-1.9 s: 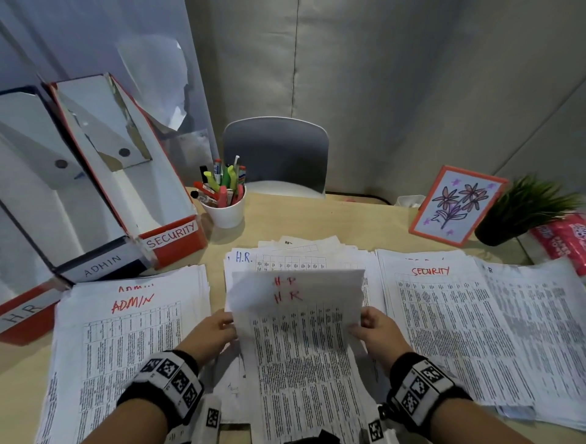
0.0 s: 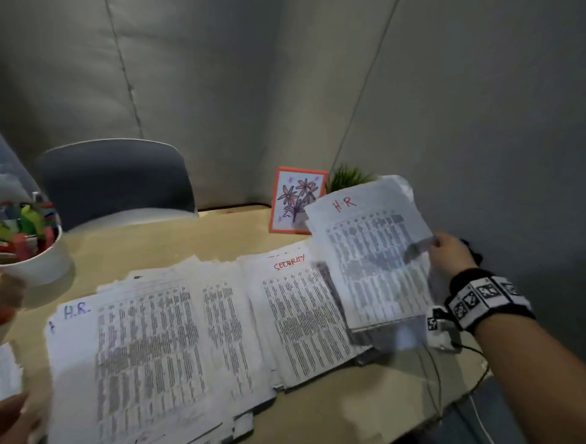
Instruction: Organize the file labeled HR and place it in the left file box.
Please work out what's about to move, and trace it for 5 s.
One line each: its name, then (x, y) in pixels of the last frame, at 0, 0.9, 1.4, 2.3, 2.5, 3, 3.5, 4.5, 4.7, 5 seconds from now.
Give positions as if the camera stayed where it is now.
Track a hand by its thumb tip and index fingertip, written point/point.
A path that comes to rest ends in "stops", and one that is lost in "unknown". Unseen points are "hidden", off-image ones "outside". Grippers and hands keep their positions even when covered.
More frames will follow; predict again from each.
signed sheets marked H.R. in blue: (137, 359) (137, 359) (137, 359) (140, 370) (170, 358) (149, 367) (130, 402) (137, 416) (136, 410) (137, 399)

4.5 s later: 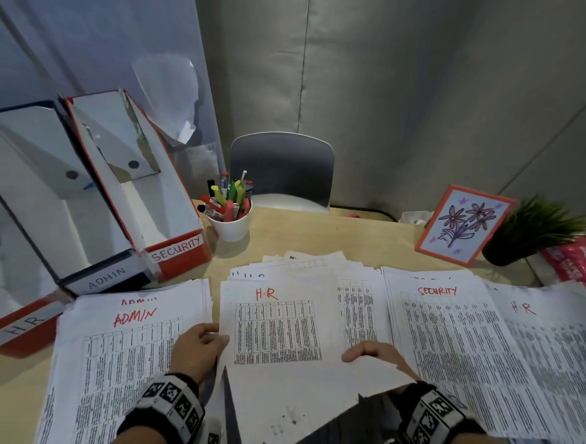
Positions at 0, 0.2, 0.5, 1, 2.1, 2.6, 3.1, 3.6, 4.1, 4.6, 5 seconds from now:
signed sheets marked H.R. in blue: (307, 389) (306, 383) (306, 373) (304, 384) (304, 279) (297, 272) hidden hidden hidden (550, 373) (577, 368)
left hand: (226, 336)/(221, 329) (222, 347)/(232, 341) (244, 342)/(241, 335) (228, 357)/(247, 363) (250, 297)/(246, 275) (243, 307)/(244, 299) unknown
right hand: (354, 367)/(346, 364) (347, 366)/(343, 363) (351, 366)/(342, 363) (352, 342)/(344, 341) (347, 307)/(338, 285) (359, 307)/(347, 300) unknown

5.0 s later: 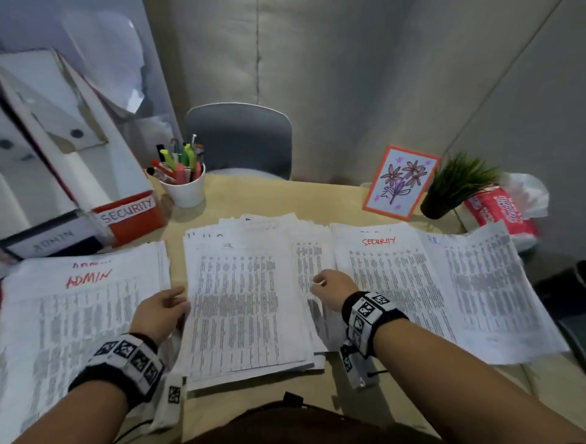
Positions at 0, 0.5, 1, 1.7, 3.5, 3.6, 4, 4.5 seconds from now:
printed sheet with small red HR mark: (240, 311) (233, 312) (281, 299) (287, 289) (467, 281) (460, 280) (451, 276) (451, 276)
printed sheet marked Admin in blue: hidden hidden (203, 306) (207, 305) hidden (231, 311) (247, 300) (247, 337)
left hand: (187, 304)/(182, 291) (197, 305)/(187, 296) (181, 302)/(165, 294) (176, 296)/(180, 306) unknown
right hand: (313, 284)/(315, 282) (284, 297)/(298, 295) (332, 299)/(327, 304) (336, 297)/(336, 300) (505, 273)/(515, 263) (460, 256)/(467, 241) (280, 293)/(282, 277) (298, 298)/(291, 296)

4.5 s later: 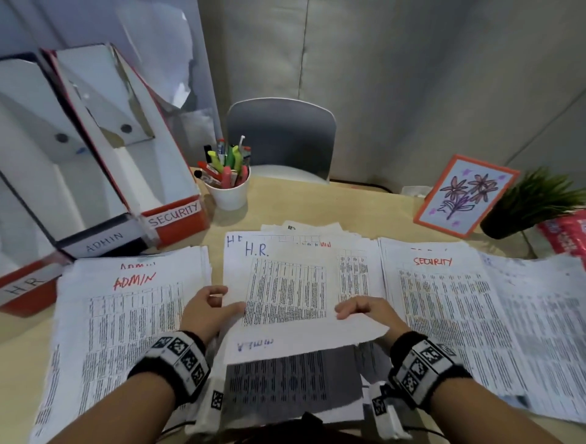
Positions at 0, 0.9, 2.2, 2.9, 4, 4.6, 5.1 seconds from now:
printed sheet marked Admin in blue: (293, 362) (287, 339) (286, 329) (220, 318) (118, 339) stops
printed sheets marked H.R. in blue: (286, 298) (286, 298) (286, 298) (286, 298) (307, 329) (301, 340) (303, 334)
left hand: (244, 304)/(229, 293) (241, 316)/(238, 313) (264, 322)/(254, 319) (192, 313)/(189, 323) (231, 296)/(231, 285) (230, 308)/(234, 307) (240, 296)/(237, 273)
right hand: (347, 323)/(343, 322) (340, 313)/(336, 305) (345, 319)/(331, 310) (336, 317)/(348, 322) (350, 324)/(352, 321) (342, 324)/(344, 310) (336, 323)/(334, 318)

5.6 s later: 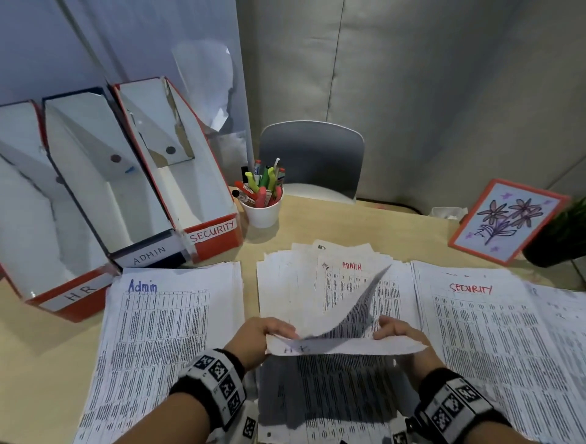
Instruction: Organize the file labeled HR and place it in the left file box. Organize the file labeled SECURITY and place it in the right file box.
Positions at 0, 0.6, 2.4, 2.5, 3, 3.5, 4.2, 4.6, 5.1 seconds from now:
printed sheets marked H.R. in blue: (334, 357) (330, 340) hidden hidden hidden outside stops
printed sheets marked ADMIN in red: (357, 298) (357, 298) (357, 298) (357, 298) (357, 298) (357, 298) (348, 337) (332, 346) (364, 333)
left hand: (285, 346)/(296, 343) (282, 321)/(286, 308) unknown
right hand: (376, 338)/(374, 344) (368, 327)/(369, 314) unknown

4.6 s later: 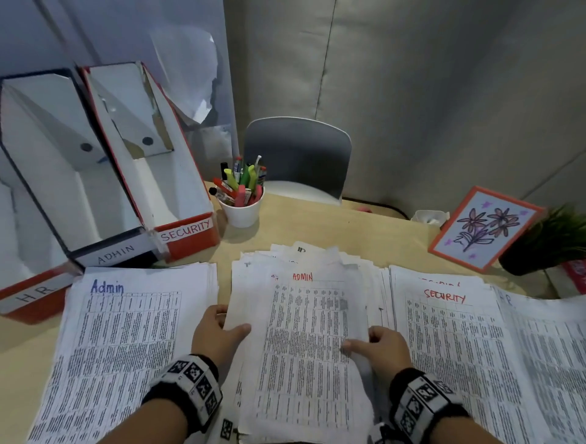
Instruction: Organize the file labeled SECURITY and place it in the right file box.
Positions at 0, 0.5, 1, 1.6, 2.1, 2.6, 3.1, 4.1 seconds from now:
printed sheets marked ADMIN in red: (307, 352) (340, 338) (314, 355) (300, 374) (303, 379) (307, 386) (310, 383) (305, 359)
left hand: (249, 325)/(234, 311) (232, 317)/(235, 309) (225, 318)/(228, 317) (240, 343)/(252, 346) (237, 327)/(225, 312) (235, 316)/(225, 310) (234, 313)/(226, 303) (247, 326)/(247, 340)
right hand: (340, 350)/(364, 355) (387, 340)/(388, 332) (362, 342)/(360, 336) (344, 339)/(347, 332) (350, 357)/(348, 352) (350, 360)/(350, 356) (353, 352)/(356, 348) (351, 338)/(350, 328)

